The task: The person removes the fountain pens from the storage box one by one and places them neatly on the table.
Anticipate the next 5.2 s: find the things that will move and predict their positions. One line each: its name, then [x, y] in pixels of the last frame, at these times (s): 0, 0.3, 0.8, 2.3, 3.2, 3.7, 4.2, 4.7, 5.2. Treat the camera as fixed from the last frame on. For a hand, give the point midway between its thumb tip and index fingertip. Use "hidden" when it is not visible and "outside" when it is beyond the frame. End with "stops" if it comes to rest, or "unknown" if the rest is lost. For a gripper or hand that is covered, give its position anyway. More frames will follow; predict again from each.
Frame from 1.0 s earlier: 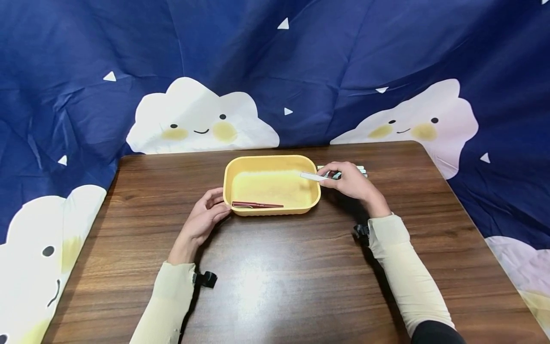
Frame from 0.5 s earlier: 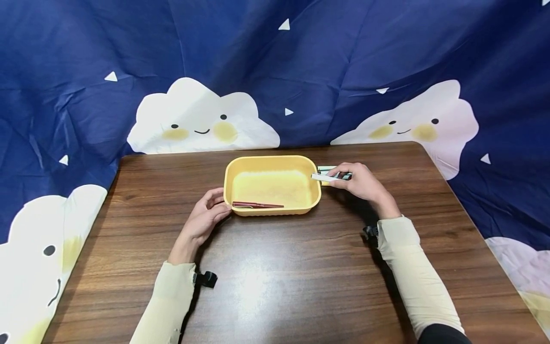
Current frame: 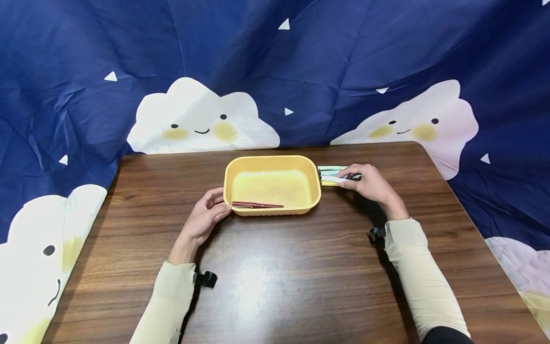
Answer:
right hand: [344, 181] [347, 184] [345, 189] [331, 175] [297, 179] [275, 188] [264, 199] [262, 205] [262, 206]

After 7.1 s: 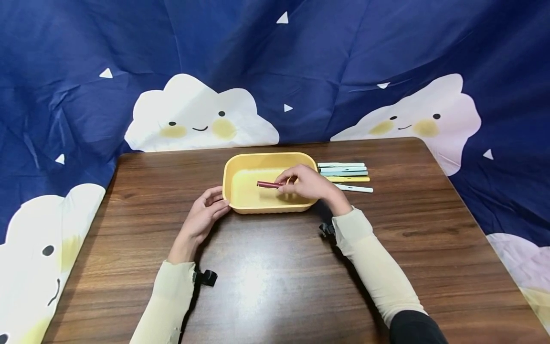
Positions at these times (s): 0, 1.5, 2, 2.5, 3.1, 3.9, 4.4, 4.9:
dark red fountain pen: [281, 186] [318, 181] [324, 183] [331, 184] [340, 185] [345, 192] stops
right hand: [283, 189] [320, 182] [326, 185] [333, 186] [342, 187] [346, 193] [346, 191] [347, 188]

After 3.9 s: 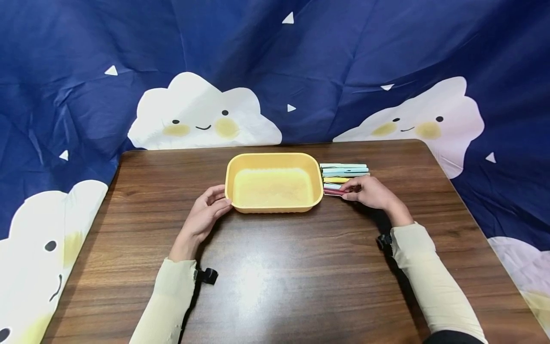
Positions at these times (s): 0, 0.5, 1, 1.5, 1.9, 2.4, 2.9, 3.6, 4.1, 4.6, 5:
right hand: [348, 194] [348, 192] [349, 189] [348, 183] [342, 180] [334, 176] [317, 173] [299, 179] [284, 183] [273, 188] [263, 196]

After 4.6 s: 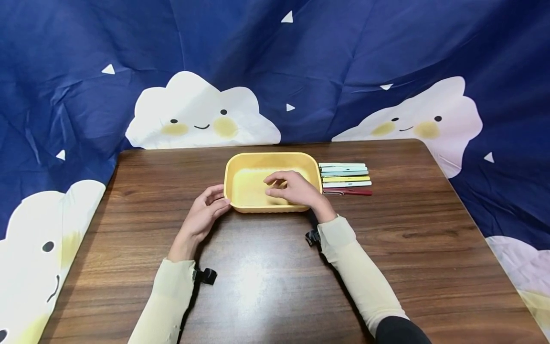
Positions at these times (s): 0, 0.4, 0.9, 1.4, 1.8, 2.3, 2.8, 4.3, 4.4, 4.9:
dark red fountain pen: hidden hidden hidden [266, 205] [266, 204] [267, 198] [270, 194] [293, 189] [294, 187] [311, 182]
right hand: [272, 188] [262, 196] [258, 203] [260, 206] [260, 205] [258, 199] [262, 196] [286, 191] [287, 189] [304, 184]

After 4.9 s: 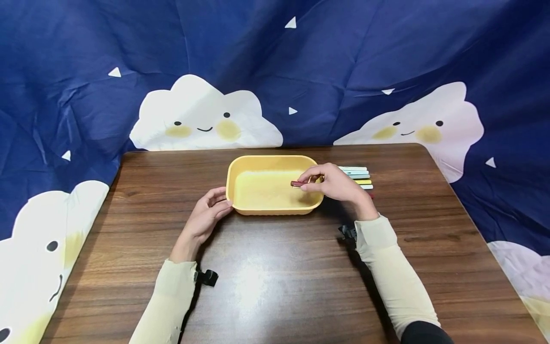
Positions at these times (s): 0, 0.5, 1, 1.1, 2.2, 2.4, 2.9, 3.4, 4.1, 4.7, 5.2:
dark red fountain pen: [313, 184] [330, 186] [337, 188] [339, 189] [347, 199] [347, 199] [347, 199] [347, 199] [347, 199] [347, 199] [351, 199]
right hand: [306, 186] [322, 186] [329, 189] [331, 190] [340, 199] [340, 199] [338, 199] [341, 198] [340, 199] [339, 199] [339, 193]

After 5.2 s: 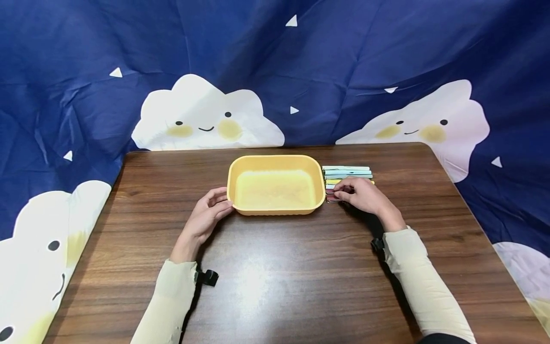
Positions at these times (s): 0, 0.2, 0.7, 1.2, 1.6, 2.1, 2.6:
left hand: [236, 196] [234, 194] [232, 192] [228, 183] [244, 175] [265, 182] [264, 187]
right hand: [341, 193] [341, 190] [340, 179] [328, 169] [309, 172] [285, 182] [282, 183]

